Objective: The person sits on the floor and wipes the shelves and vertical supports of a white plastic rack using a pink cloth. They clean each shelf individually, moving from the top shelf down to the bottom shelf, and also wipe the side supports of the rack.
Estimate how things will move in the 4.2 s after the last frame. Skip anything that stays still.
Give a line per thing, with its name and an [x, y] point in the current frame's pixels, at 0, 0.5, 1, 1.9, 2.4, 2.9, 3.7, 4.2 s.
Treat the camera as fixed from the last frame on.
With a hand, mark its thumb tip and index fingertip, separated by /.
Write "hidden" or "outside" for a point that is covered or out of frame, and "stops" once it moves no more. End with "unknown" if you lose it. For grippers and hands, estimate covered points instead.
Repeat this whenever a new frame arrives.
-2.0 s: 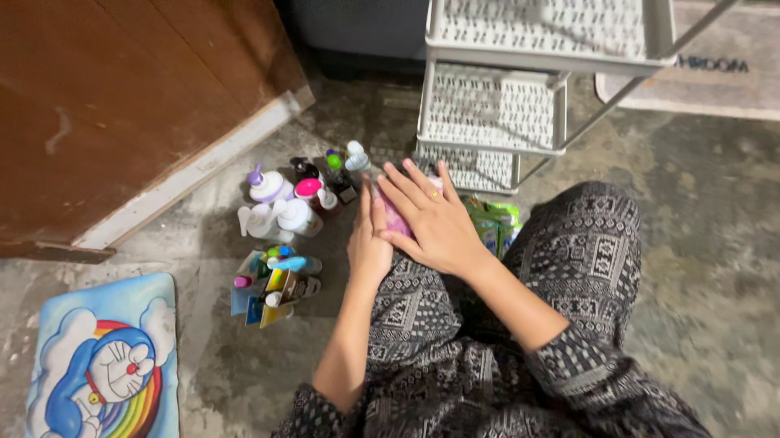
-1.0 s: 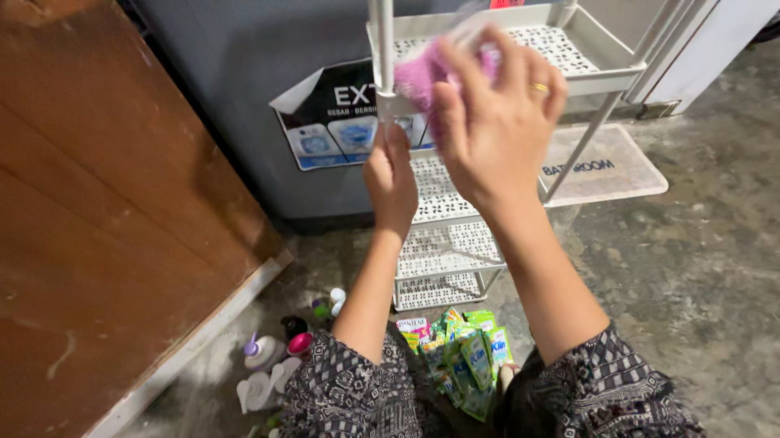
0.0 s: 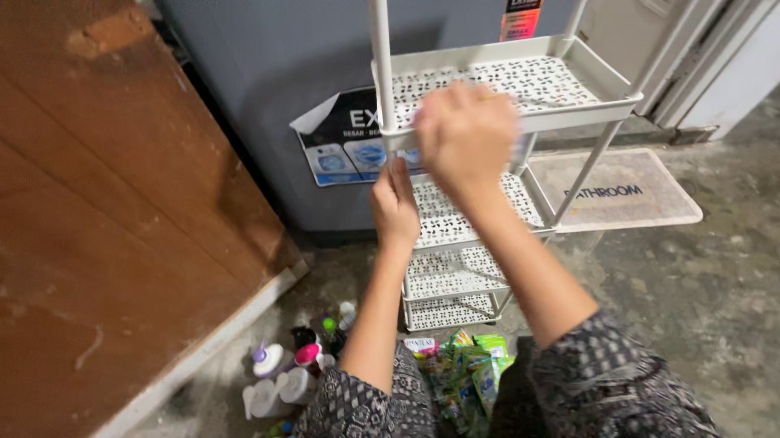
pink cloth: [463, 116] [550, 102] [516, 100] [459, 97] [441, 101] [484, 89] [536, 63] [423, 121]
left hand: [398, 161]/[409, 160] [407, 162]/[416, 173] [408, 163]/[415, 161] [416, 137]/[374, 113] [416, 140]/[386, 106] [421, 135]/[388, 97] [420, 136]/[390, 96] [418, 138]/[382, 104]
right hand: [422, 108]/[432, 113] [562, 87]/[563, 115] [406, 118]/[421, 129] [456, 45]/[464, 29] [453, 129]/[434, 82] [533, 42]/[540, 12] [489, 108]/[507, 69] [429, 128]/[419, 141]

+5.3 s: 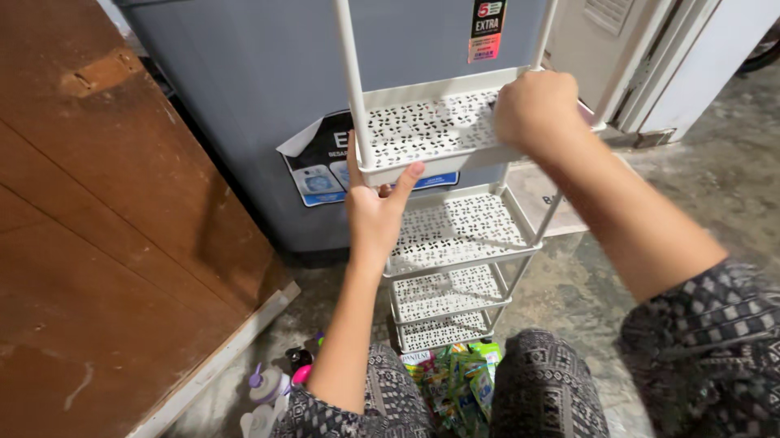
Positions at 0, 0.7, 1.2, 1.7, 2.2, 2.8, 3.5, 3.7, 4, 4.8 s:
pink cloth: [583, 112] [408, 131] [518, 182] [469, 320] [450, 354] [455, 368] [454, 375] [453, 375] [452, 378] [438, 368]
left hand: [419, 165]/[360, 126] [427, 168]/[351, 125] [426, 217]/[336, 192] [458, 311]/[471, 300] [444, 345]/[445, 331] [423, 355]/[439, 350] [434, 362]/[442, 355] [438, 366]/[444, 362] [439, 367]/[447, 363] [417, 354]/[430, 351]
right hand: [515, 112]/[518, 109] [417, 156]/[412, 140] [549, 183]/[545, 154] [490, 294]/[486, 296] [457, 340]/[465, 327] [467, 355]/[470, 333] [463, 358]/[461, 342] [464, 361]/[463, 348] [463, 367]/[461, 355] [468, 382]/[466, 370]

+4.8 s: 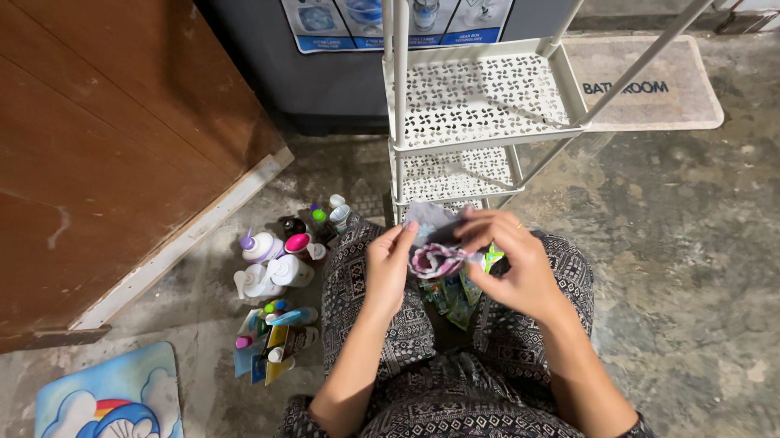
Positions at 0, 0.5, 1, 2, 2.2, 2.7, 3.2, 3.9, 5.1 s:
pink cloth: [435, 243] [448, 274] [460, 270] [475, 138] outside outside outside outside outside
left hand: [413, 226]/[427, 225] [417, 234]/[430, 234] [442, 269]/[454, 242] [457, 137]/[442, 145] outside outside/[407, 24] outside/[403, 38] outside/[404, 35] outside
right hand: [467, 261]/[468, 249] [469, 248]/[465, 241] [465, 233]/[477, 203] [510, 120]/[518, 117] outside outside outside outside outside

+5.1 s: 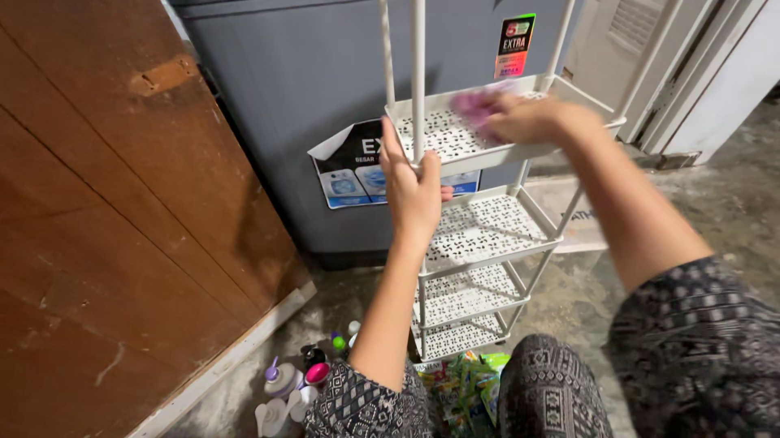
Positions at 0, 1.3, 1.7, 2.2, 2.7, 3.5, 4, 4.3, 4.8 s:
pink cloth: [481, 109] [421, 120] [538, 92] [466, 138] [538, 109] [531, 93] [421, 142] [520, 83] [448, 166]
left hand: [431, 151]/[387, 115] [480, 171]/[398, 118] [485, 166]/[401, 117] [489, 171]/[411, 117] [476, 168]/[403, 114] [476, 172]/[413, 122] [475, 178]/[418, 131] [485, 179]/[406, 124] [457, 168]/[423, 132]
right hand: [484, 131]/[483, 102] [407, 147]/[401, 112] [543, 112]/[540, 91] [465, 140]/[477, 144] [531, 126]/[537, 130] [547, 109]/[545, 107] [423, 145]/[433, 149] [528, 80]/[506, 52] [424, 156]/[452, 156]

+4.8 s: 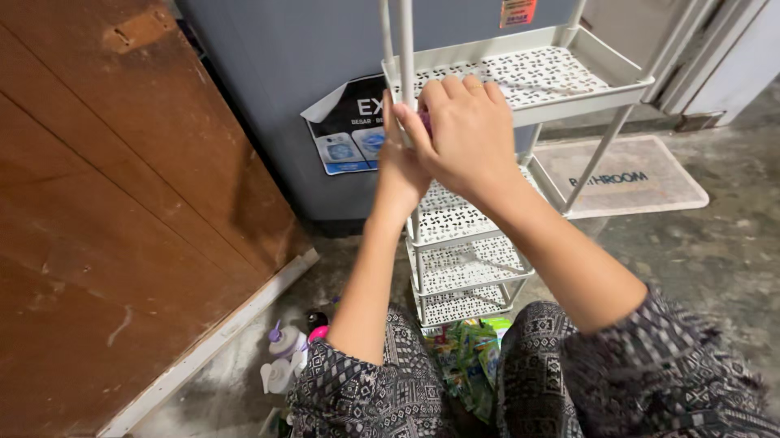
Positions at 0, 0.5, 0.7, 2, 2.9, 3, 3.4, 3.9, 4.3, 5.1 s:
pink cloth: [425, 120] [528, 101] [519, 103] [458, 115] [530, 97] [559, 90] [557, 90] [554, 91] [433, 127] [517, 107]
left hand: [439, 125]/[405, 86] [456, 147]/[394, 85] [438, 131]/[405, 90] [425, 139]/[375, 95] [419, 146]/[383, 85] [423, 142]/[383, 83] [414, 123]/[382, 85] [416, 137]/[378, 80] [427, 125]/[384, 79] [420, 125]/[384, 73]
right hand: [400, 109]/[430, 109] [540, 77]/[541, 102] [419, 121]/[430, 123] [463, 102]/[477, 108] [543, 86]/[549, 89] [571, 74]/[583, 88] [425, 111]/[440, 117] [564, 78]/[574, 91] [420, 102]/[429, 105] [447, 102]/[457, 104]

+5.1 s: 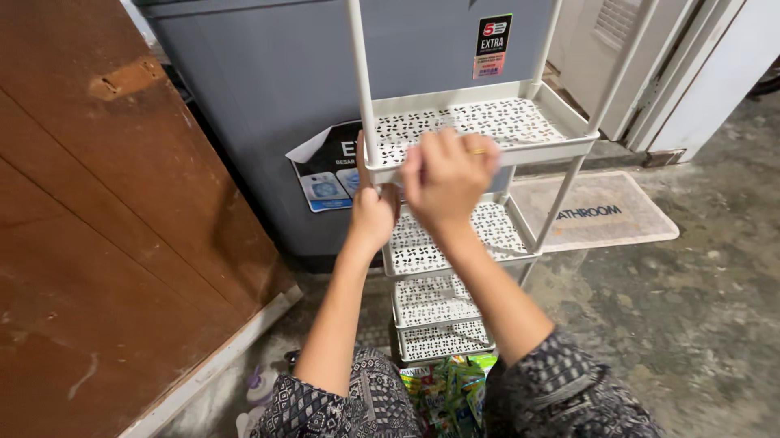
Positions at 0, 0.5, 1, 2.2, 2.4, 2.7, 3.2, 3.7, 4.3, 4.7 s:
pink cloth: [476, 156] [521, 146] [514, 149] [341, 44] [354, 123] [398, 124] [585, 42] [600, 73] [485, 96] [389, 121]
left hand: [392, 170]/[357, 124] [394, 181]/[357, 131] [393, 146]/[384, 114] [417, 157]/[370, 116] [421, 165]/[388, 127] [425, 170]/[400, 136] [431, 166]/[374, 120] [430, 167]/[372, 122] [426, 174]/[373, 126] [431, 179]/[380, 126]
right hand: [411, 152]/[421, 153] [511, 138]/[534, 140] [503, 135]/[514, 140] outside/[353, 33] [342, 64]/[345, 79] [416, 104]/[411, 82] [631, 17]/[631, 26] [557, 80]/[593, 35] [480, 112]/[506, 104] [385, 142]/[385, 135]

